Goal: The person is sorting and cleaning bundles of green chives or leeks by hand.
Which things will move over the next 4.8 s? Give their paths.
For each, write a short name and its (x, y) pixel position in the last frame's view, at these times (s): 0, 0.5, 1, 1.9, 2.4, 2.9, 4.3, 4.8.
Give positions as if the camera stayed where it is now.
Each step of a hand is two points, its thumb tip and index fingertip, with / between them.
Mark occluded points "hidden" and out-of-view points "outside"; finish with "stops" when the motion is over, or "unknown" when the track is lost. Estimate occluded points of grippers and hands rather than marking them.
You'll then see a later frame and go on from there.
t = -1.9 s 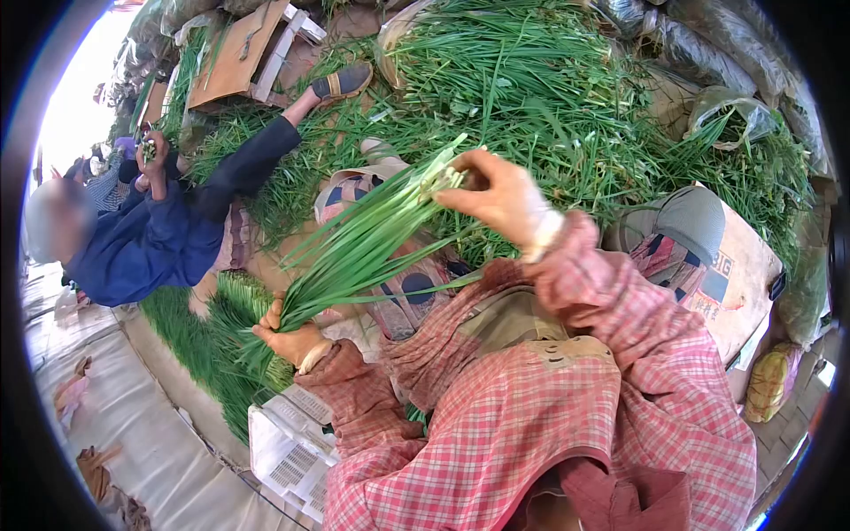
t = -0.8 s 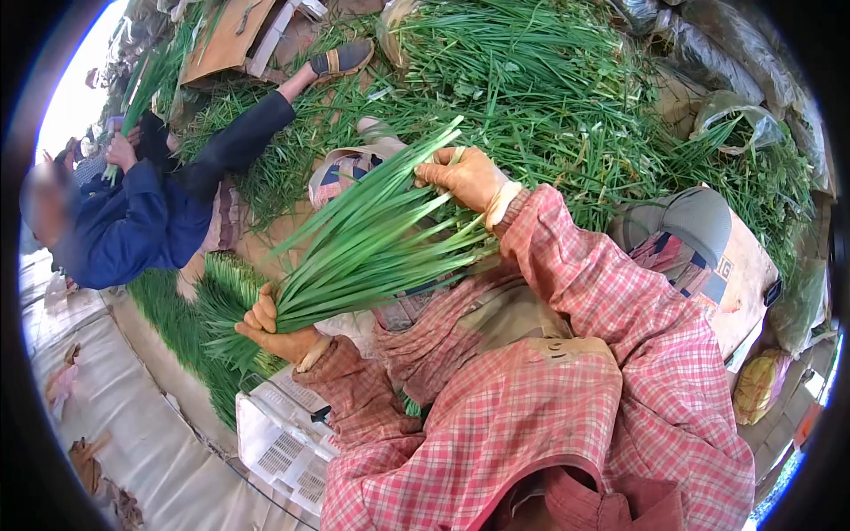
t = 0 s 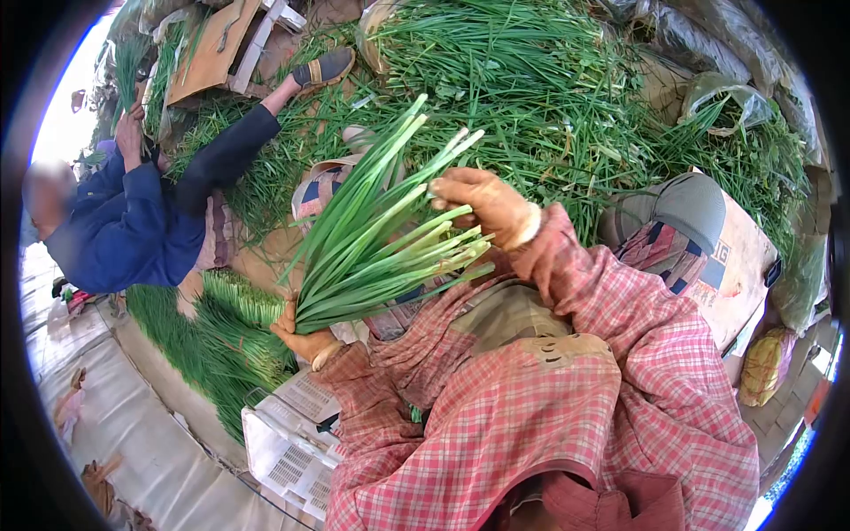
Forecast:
small bunch of green chives: (372, 246) (367, 248) (364, 246) (367, 245) (364, 260) (356, 274) (355, 241) (355, 243)
left hand: (267, 323)/(286, 321) (298, 304)/(300, 298) (317, 304)/(307, 298) (278, 298)/(292, 301) (250, 306)/(268, 321) (230, 319)/(252, 330) (283, 336)/(297, 341) (282, 348)/(294, 349)
right hand: (435, 179)/(434, 195) (428, 170)/(417, 163) (564, 115)/(563, 123) (427, 142)/(412, 126) (544, 86)/(542, 72) (409, 126)/(408, 136) (595, 122)/(606, 120) (423, 263)/(425, 262)

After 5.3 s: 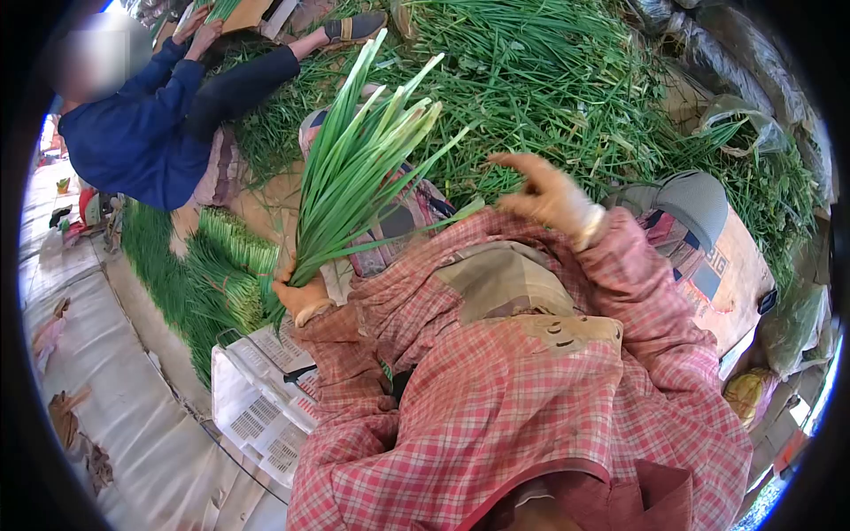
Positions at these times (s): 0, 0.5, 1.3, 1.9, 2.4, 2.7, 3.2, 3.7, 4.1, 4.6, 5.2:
small bunch of green chives: (356, 179) (351, 177) (659, 52) (603, 188) (596, 211) (549, 143) (502, 39) (693, 100) (721, 103) (740, 420) (732, 356)
thin red string: hidden hidden hidden hidden hidden hidden hidden (696, 295) (696, 295) (696, 295) (718, 292)
left hand: (274, 267)/(290, 274) (262, 276)/(276, 280) (504, 194)/(487, 109) (610, 142)/(619, 112) (591, 144)/(604, 121) (427, 20)/(441, 40) (588, 94)/(585, 79) (626, 273)/(657, 190) (646, 233)/(636, 233) (709, 410)/(701, 401) (712, 292)/(712, 285)
right hand: (502, 197)/(499, 167) (525, 175)/(537, 140) (670, 125)/(637, 73) (697, 86)/(667, 64) (533, 135)/(496, 113) (685, 17)/outside (613, 130)/(530, 142) (651, 160)/(639, 132) (674, 221)/(660, 177) (725, 392)/(742, 369) (738, 343)/(750, 341)

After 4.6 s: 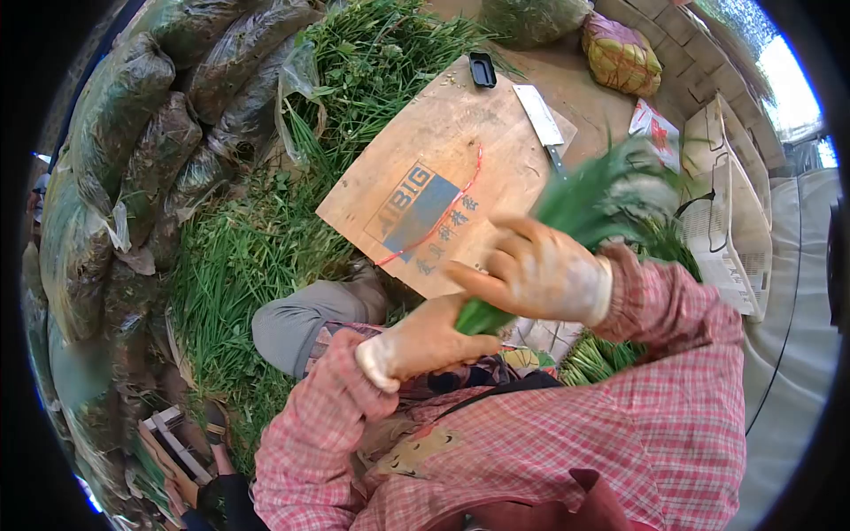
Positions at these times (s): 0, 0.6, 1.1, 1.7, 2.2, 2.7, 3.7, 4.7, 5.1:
small bunch of green chives: (564, 226) (494, 144) (422, 169) hidden hidden hidden hidden hidden hidden
thick bunch of green chives: hidden hidden hidden (182, 282) (182, 282) (182, 282) (193, 274) (211, 296) (201, 315)
thin red string: (448, 212) (448, 176) (384, 208) hidden hidden hidden hidden hidden hidden
left hand: (501, 337)/(498, 329) (442, 191)/(436, 190) (365, 180)/(356, 158) (309, 366)/(298, 354) (199, 296)/(198, 290) (197, 282)/(196, 291) (209, 294)/(204, 297) (212, 306)/(215, 290) (217, 309)/(226, 298)
right hand: (500, 281)/(460, 265) (498, 159)/(502, 129) (447, 142)/(461, 99) (207, 243)/(192, 246) (208, 249)/(193, 242) (210, 245)/(195, 228) (225, 248)/(216, 229) (184, 234)/(185, 230) (228, 302)/(223, 293)

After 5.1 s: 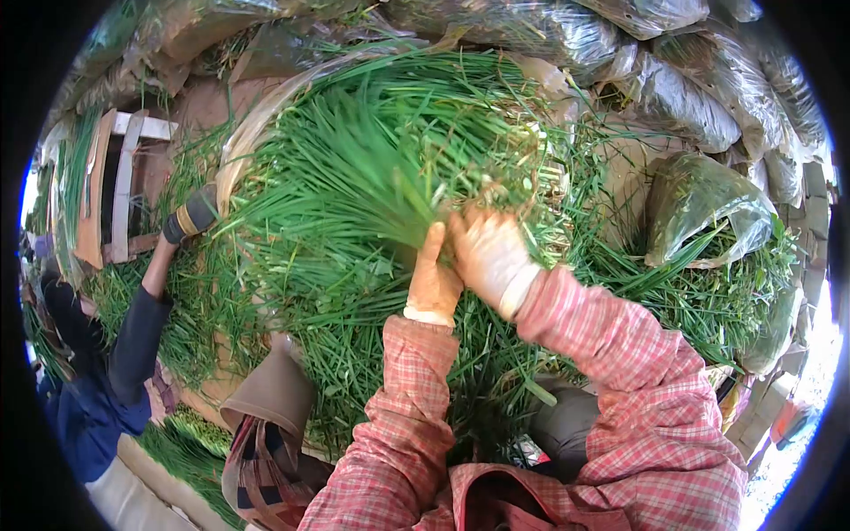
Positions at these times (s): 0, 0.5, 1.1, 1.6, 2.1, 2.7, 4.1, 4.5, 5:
thick bunch of green chives: (385, 179) (343, 229) (274, 334) (313, 400) outside outside outside outside outside
left hand: (431, 226)/(448, 216) (381, 285)/(403, 266) (349, 432)/(378, 389) (412, 487)/(395, 464) unknown
right hand: (461, 250)/(463, 219) (455, 217)/(449, 217) (396, 234)/(401, 221) (351, 491)/(332, 448) outside (458, 527)/(418, 511) (460, 400)/(460, 391) outside/(270, 490) (398, 468)/(379, 461)

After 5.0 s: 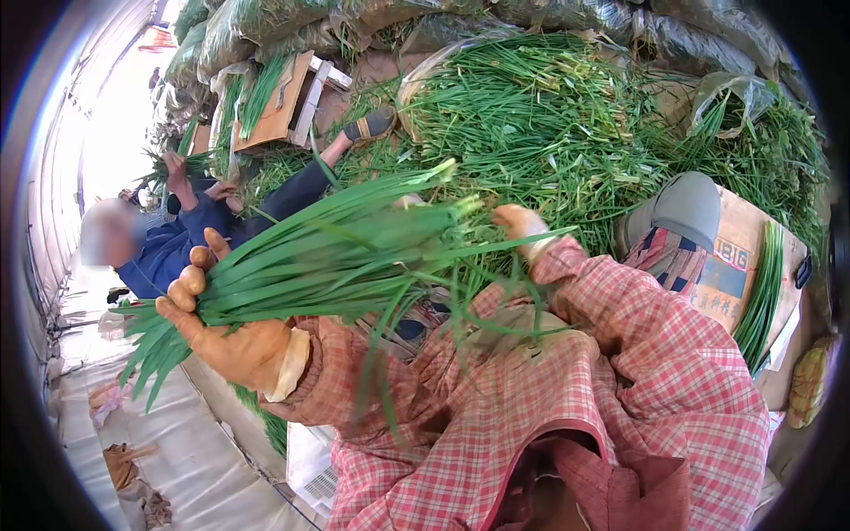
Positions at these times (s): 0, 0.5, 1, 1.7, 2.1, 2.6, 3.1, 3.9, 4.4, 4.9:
thick bunch of green chives: (319, 259) (393, 205) (388, 294) (414, 285) (404, 286) (381, 294) (408, 291) (398, 291) (411, 294) (419, 306)
left hand: (160, 306)/(192, 314) (221, 134)/(256, 185) (271, 317)/(276, 313) (322, 336)/(338, 324) (308, 346)/(313, 335) (281, 347)/(290, 342) (293, 341)/(307, 349) (303, 345)/(314, 352) (300, 341)/(312, 351) (300, 328)/(308, 338)
right hand: (506, 227)/(493, 214) (317, 106)/(290, 140) (495, 265)/(459, 260) (613, 119)/(605, 119) (498, 194)/(494, 146) (419, 231)/(423, 224) (580, 100)/(583, 123) (399, 224)/(409, 225) (526, 133)/(527, 120) (472, 258)/(476, 252)

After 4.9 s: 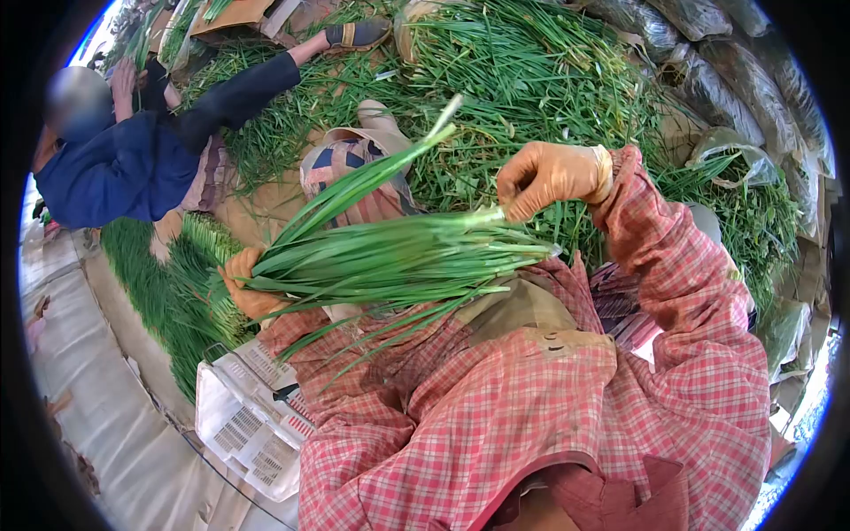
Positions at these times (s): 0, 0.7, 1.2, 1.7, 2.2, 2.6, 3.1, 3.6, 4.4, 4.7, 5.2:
thick bunch of green chives: (379, 255) (393, 251) (388, 242) (374, 234) (367, 250) (384, 247) (376, 258) (371, 267) (377, 260) (385, 259) (383, 256)
left hand: (225, 265)/(234, 279) (261, 260)/(262, 261) (261, 263)/(266, 262) (275, 298)/(277, 287) (238, 303)/(255, 283) (256, 308)/(271, 297) (273, 331)/(283, 312) (277, 335)/(271, 331) (302, 337)/(296, 338) (312, 328)/(307, 329) (315, 325)/(310, 329)
right hand: (511, 224)/(510, 217) (678, 143)/(670, 138) (488, 87)/(481, 88) (467, 164)/(480, 149) (464, 246)/(468, 242) (565, 194)/(561, 198) (457, 229)/(470, 219) (576, 177)/(573, 180) (458, 176)/(459, 173) (500, 191)/(500, 184) (538, 188)/(524, 176)

